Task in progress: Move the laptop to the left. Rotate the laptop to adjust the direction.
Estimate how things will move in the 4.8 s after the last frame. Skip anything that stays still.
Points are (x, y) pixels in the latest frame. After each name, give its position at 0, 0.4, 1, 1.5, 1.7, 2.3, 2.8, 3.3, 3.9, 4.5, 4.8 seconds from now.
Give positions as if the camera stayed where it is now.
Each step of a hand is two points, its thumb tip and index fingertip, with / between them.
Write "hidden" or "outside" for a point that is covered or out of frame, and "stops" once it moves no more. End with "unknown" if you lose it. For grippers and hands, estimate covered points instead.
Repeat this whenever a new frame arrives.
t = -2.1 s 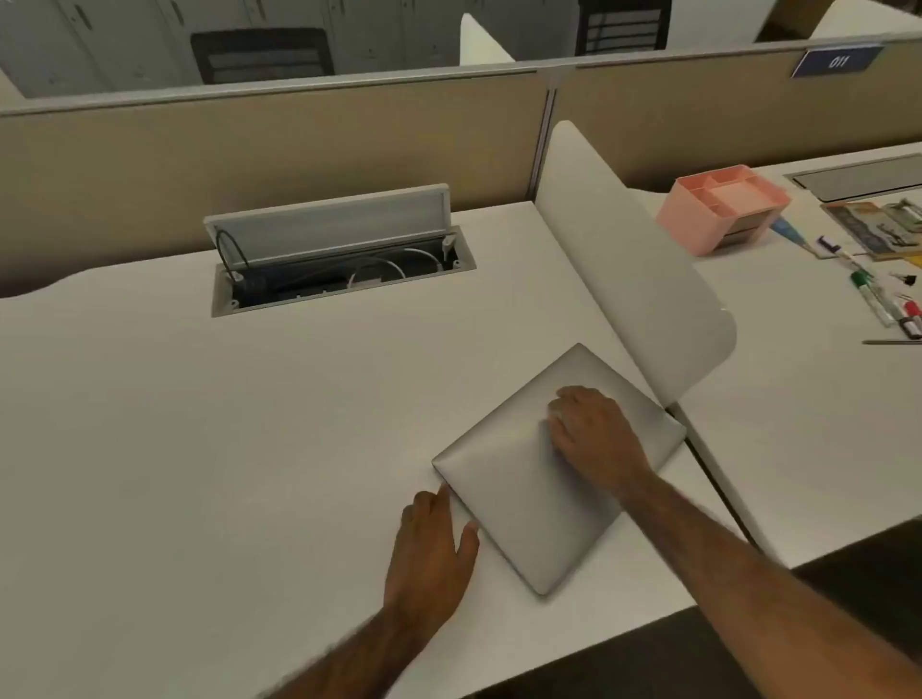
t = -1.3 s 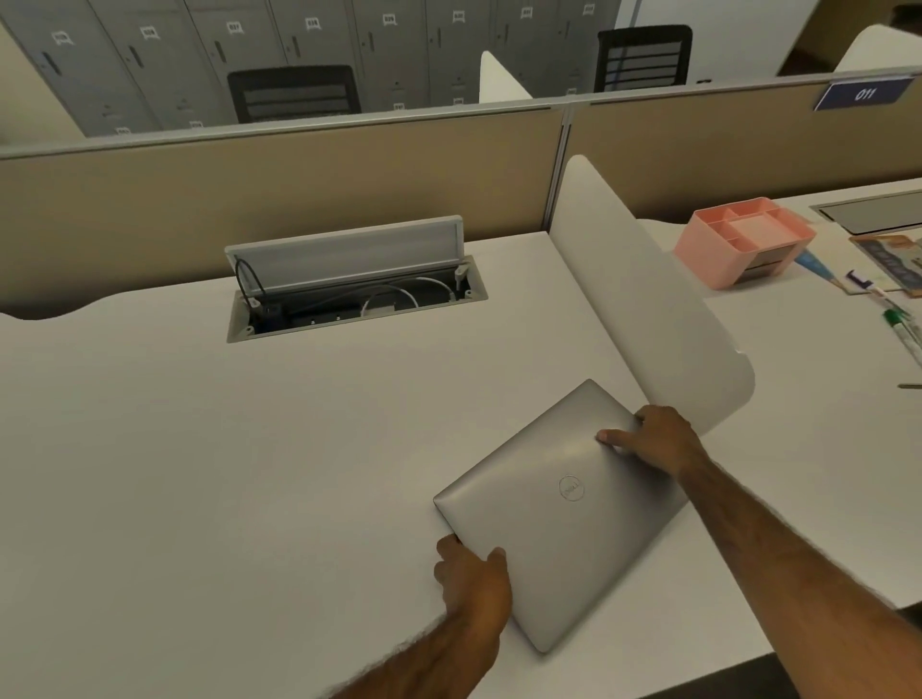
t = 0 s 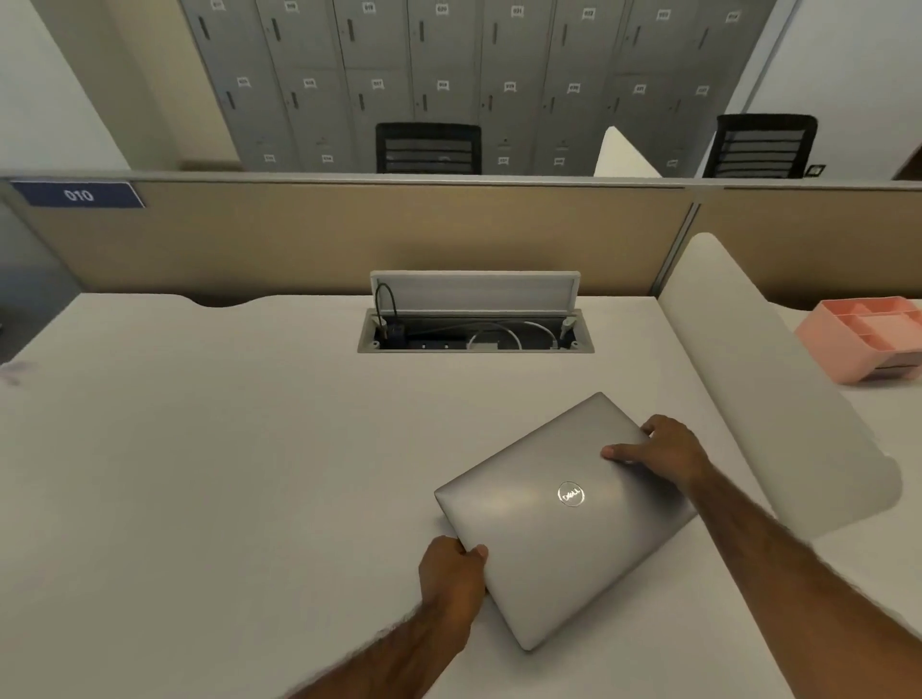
silver Dell laptop: (571, 496) (485, 475) (414, 479) (405, 484) (405, 483) (404, 481) (402, 481) (402, 481) (403, 481) (388, 467) (383, 459)
left hand: (478, 550)/(479, 562) (389, 530)/(390, 537) (315, 520)/(314, 530) (309, 524)/(309, 533) (309, 526)/(309, 535) (303, 529)/(297, 533) (306, 531)/(290, 529) (369, 454)/(364, 434) (384, 444)/(376, 433) (348, 442)/(338, 435) (336, 449)/(323, 442)
right hand: (600, 453)/(638, 443) (516, 432)/(555, 428) (449, 438)/(490, 437) (439, 444)/(481, 443) (439, 442)/(480, 439) (440, 442)/(480, 438) (475, 476)/(508, 460) (430, 521)/(453, 536) (424, 531)/(424, 534) (423, 492)/(440, 493) (421, 466)/(439, 464)

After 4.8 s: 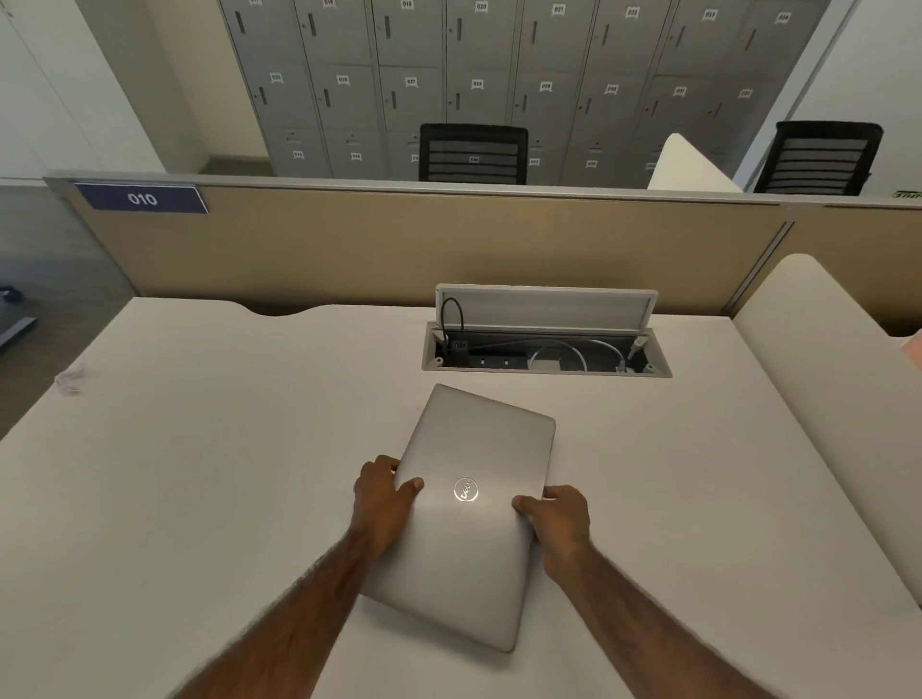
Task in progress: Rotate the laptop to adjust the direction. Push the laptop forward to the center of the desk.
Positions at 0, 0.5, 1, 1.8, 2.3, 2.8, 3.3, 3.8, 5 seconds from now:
left hand: (417, 480)/(401, 470) (419, 492)/(400, 483) (419, 500)/(400, 490) (417, 503)/(399, 491) (413, 526)/(396, 519) (442, 557)/(412, 546) (415, 504)/(376, 491) (427, 449)/(403, 424) (401, 466)/(376, 447)
right hand: (511, 504)/(525, 500) (512, 497)/(522, 493) (507, 491)/(518, 493) (508, 498)/(518, 489) (495, 485)/(506, 473) (483, 472)/(499, 455) (540, 489)/(552, 474) (525, 562)/(559, 566) (535, 509)/(576, 494)

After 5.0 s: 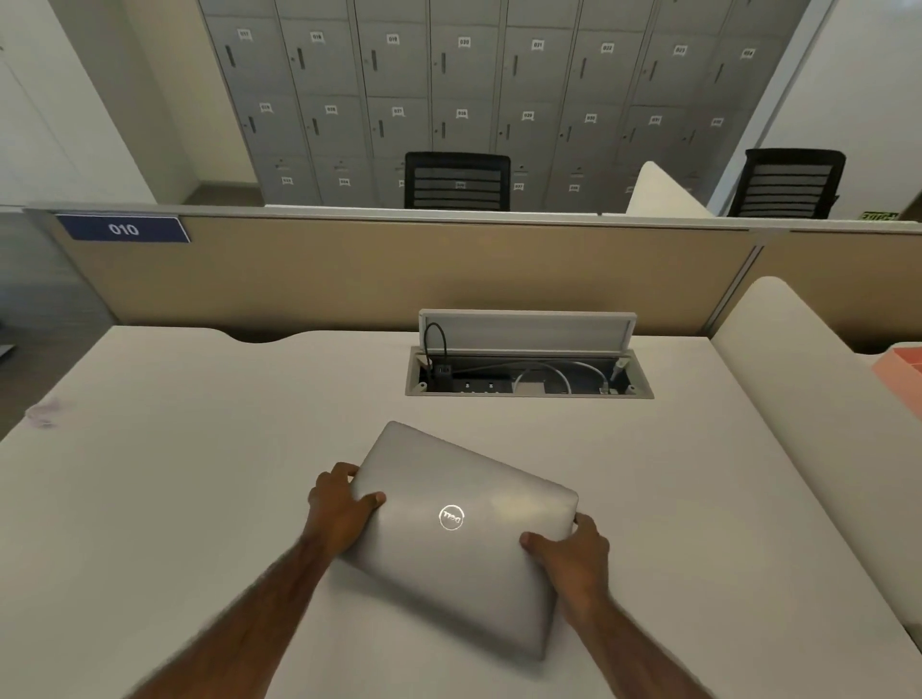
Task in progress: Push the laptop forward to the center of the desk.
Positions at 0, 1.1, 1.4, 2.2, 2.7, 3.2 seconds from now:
silver Dell laptop: (451, 517) (483, 519) stops
left hand: (382, 496)/(357, 476) (409, 530)/(375, 517) (410, 531)/(377, 522) (409, 529)/(377, 515) (407, 529)/(377, 512) (407, 531)/(380, 520)
right hand: (518, 537)/(559, 520) (545, 509)/(572, 483) (544, 508)/(572, 482) (544, 514)/(574, 497) stops

